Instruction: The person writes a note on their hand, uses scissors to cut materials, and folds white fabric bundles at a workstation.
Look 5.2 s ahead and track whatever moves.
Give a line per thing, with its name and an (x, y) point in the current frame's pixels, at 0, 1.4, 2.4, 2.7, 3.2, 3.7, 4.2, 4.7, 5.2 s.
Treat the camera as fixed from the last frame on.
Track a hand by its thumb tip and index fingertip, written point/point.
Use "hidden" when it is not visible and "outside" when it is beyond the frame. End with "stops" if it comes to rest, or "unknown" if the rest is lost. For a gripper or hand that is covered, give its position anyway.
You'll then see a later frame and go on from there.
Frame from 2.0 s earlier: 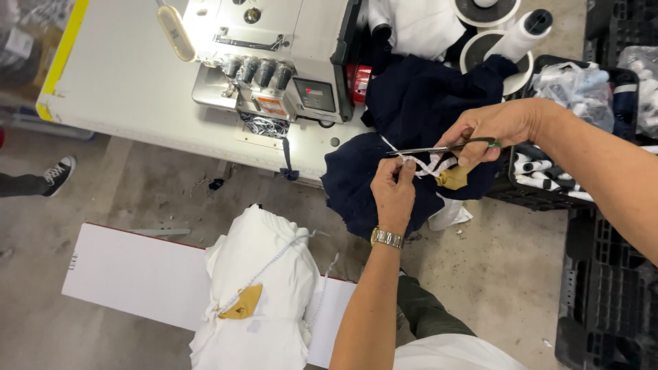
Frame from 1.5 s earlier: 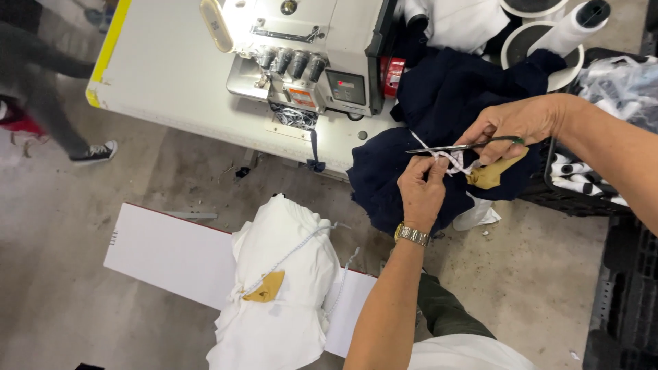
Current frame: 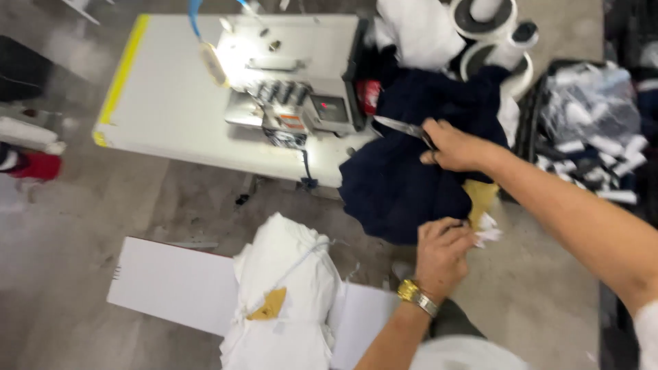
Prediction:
metal scissors with green handle: (413, 131) hidden (404, 312) (416, 310) (283, 287) (267, 256) (273, 276) (264, 302) (277, 281)
white tie strip with narrow yellow tag: (480, 211) outside (305, 333) (362, 309) (343, 306) (322, 282) hidden hidden hidden
white tie strip with triangular yellow tag: (269, 305) (269, 305) (269, 305) (277, 298) (270, 323) (267, 325) (282, 328) stops
left hand: (463, 237)/(474, 239) outside (287, 328)/(293, 327) (289, 305)/(291, 305) (284, 335)/(287, 324) (267, 331)/(278, 325) (280, 329)/(291, 335) (269, 325)/(271, 326) (257, 345)/(260, 340)
right hand: (419, 158)/(425, 135) (418, 191)/(417, 183) (411, 351)/(404, 336) (415, 337)/(405, 313) (299, 301)/(289, 286) (273, 274)/(275, 269) (282, 291)/(290, 280) (281, 312)/(280, 310) (282, 304)/(283, 298)

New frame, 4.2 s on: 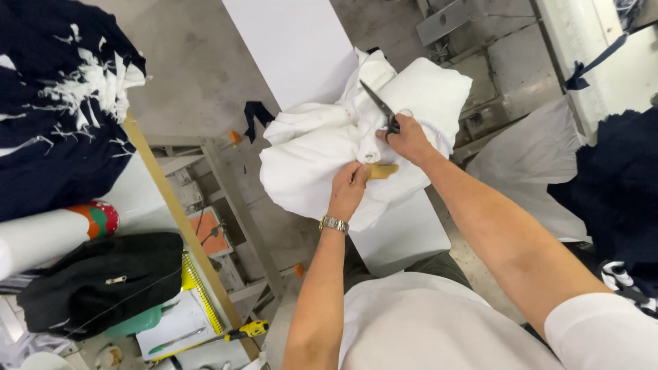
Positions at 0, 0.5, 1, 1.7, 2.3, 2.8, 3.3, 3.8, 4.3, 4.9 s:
metal scissors with green handle: (385, 111) (364, 126) (397, 122) (394, 159) (416, 158) (528, 172) (532, 191) (452, 153) (411, 197) (416, 177)
white tie strip with narrow yellow tag: hidden hidden hidden hidden hidden (460, 187) (501, 259) (425, 231) (407, 234) (409, 236)
white tie strip with triangular yellow tag: (380, 171) (372, 163) (376, 164) (368, 171) (395, 198) (411, 206) (449, 238) (394, 219) (389, 204) (392, 215)
left hand: (365, 164)/(366, 178) (352, 148)/(350, 151) (332, 154)/(338, 152) (339, 141)/(339, 148) (188, 121)/(200, 133) (298, 143)/(311, 143) (444, 204)/(460, 199) (383, 210)/(387, 191) (382, 201)/(386, 198) (394, 217)/(395, 211)
right hand: (379, 133)/(393, 131) (371, 150)/(369, 147) (378, 145)/(384, 142) (376, 177)/(381, 180) (408, 180)/(410, 176) (506, 203)/(510, 194) (491, 239)/(481, 223) (425, 196)/(428, 197) (402, 234)/(401, 220) (412, 210)/(412, 204)

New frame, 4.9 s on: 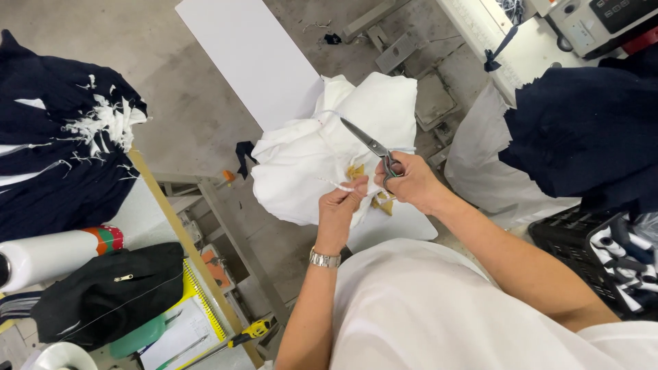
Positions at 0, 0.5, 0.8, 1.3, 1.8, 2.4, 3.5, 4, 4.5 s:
metal scissors with green handle: (376, 149) (388, 140) (372, 169) (362, 182) (392, 155) (378, 162) (393, 159) (395, 162) (434, 151)
left hand: (364, 186)/(365, 182) (357, 198)/(362, 205) (350, 188)/(353, 198) (359, 185)/(362, 188) (357, 175)/(358, 180) (354, 174)/(359, 183) (366, 192)/(370, 185) (364, 181)/(367, 182) (329, 177)/(333, 181)
right hand: (379, 179)/(377, 173) (379, 173)/(378, 161) (365, 198)/(358, 178) (357, 196)/(361, 191) (367, 176)/(370, 174) (362, 193)/(366, 186) (382, 199)/(379, 190) (378, 194)/(374, 185) (412, 174)/(409, 169)

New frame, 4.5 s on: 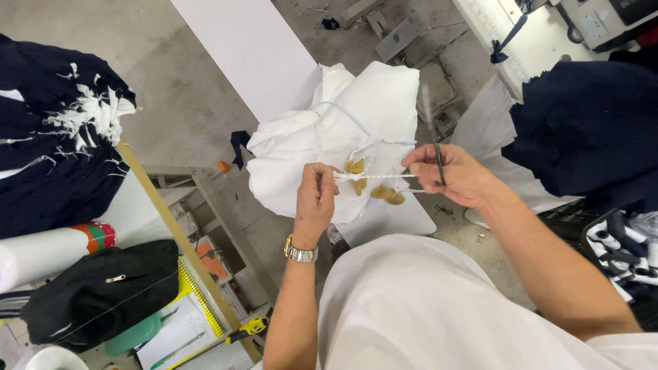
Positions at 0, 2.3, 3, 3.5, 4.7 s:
metal scissors with green handle: (436, 146) (379, 88) (346, 166) (318, 187) (352, 187)
white tie strip with narrow yellow tag: (387, 191) (335, 138) (282, 229) (294, 229) (228, 315)
white tie strip with triangular yellow tag: (356, 173) (228, 83) (263, 178) (272, 178) (266, 159)
left hand: (326, 172)/(331, 177) (332, 168)/(329, 145) (293, 239)/(311, 262) (273, 261)/(268, 260) (201, 317)/(200, 305)
right hand: (412, 170)/(410, 164) (361, 63)/(352, 57) (344, 212)/(319, 182) (319, 231)/(306, 222) (344, 217)/(337, 212)

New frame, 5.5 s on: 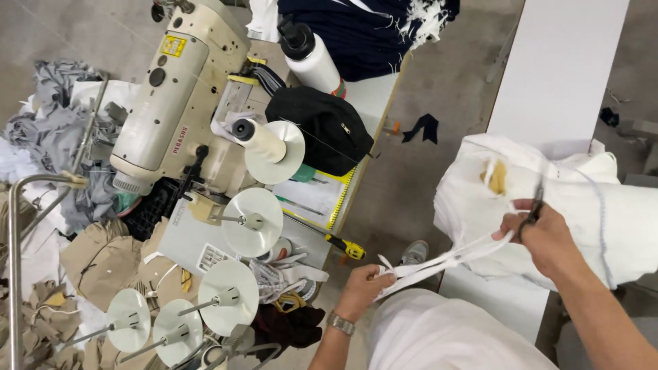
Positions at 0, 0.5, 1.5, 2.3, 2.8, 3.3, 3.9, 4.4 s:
metal scissors with green handle: (536, 206) (460, 228) (581, 351) (430, 262) (308, 244) (287, 230) (315, 232) (315, 232)
white tie strip with narrow yellow tag: (396, 275) (418, 256) (300, 195) stops
white tie strip with triangular yellow tag: (496, 178) (433, 267) (297, 192) stops
white fabric bundle: (545, 211) (545, 211) (545, 211) (545, 211) (545, 211) (545, 211) (545, 211) (567, 205)
left hand: (394, 276)/(378, 286) (418, 249)/(415, 241) unknown
right hand: (507, 220)/(515, 206) (450, 248)/(438, 228) outside/(562, 366) (440, 294)/(444, 279) (431, 279)/(426, 258) (517, 304)/(515, 301) (564, 259)/(572, 263) (575, 260)/(578, 263)

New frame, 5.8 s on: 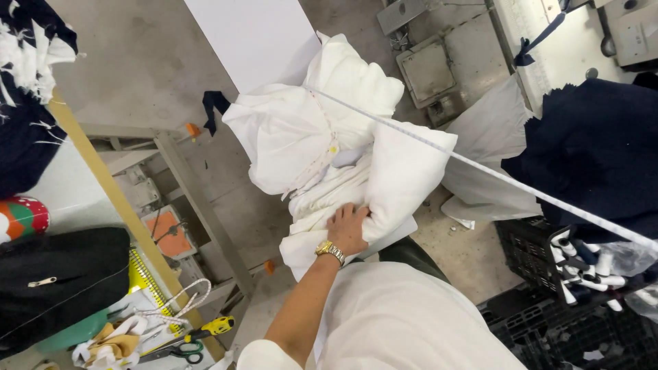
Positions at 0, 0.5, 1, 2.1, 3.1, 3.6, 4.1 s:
metal scissors with green handle: (167, 353) (167, 353) (167, 353) (167, 353) (158, 354) (184, 350) (217, 353)
pale blue fabric cord: (483, 168) (519, 221) (570, 296) hidden hidden hidden hidden
left hand: (365, 244)/(366, 213) (334, 155)/(325, 150) (329, 165)/(335, 170) (356, 149)/(357, 152) (199, 352)/(167, 353) (209, 340)/(196, 339) (244, 355)/(229, 365)

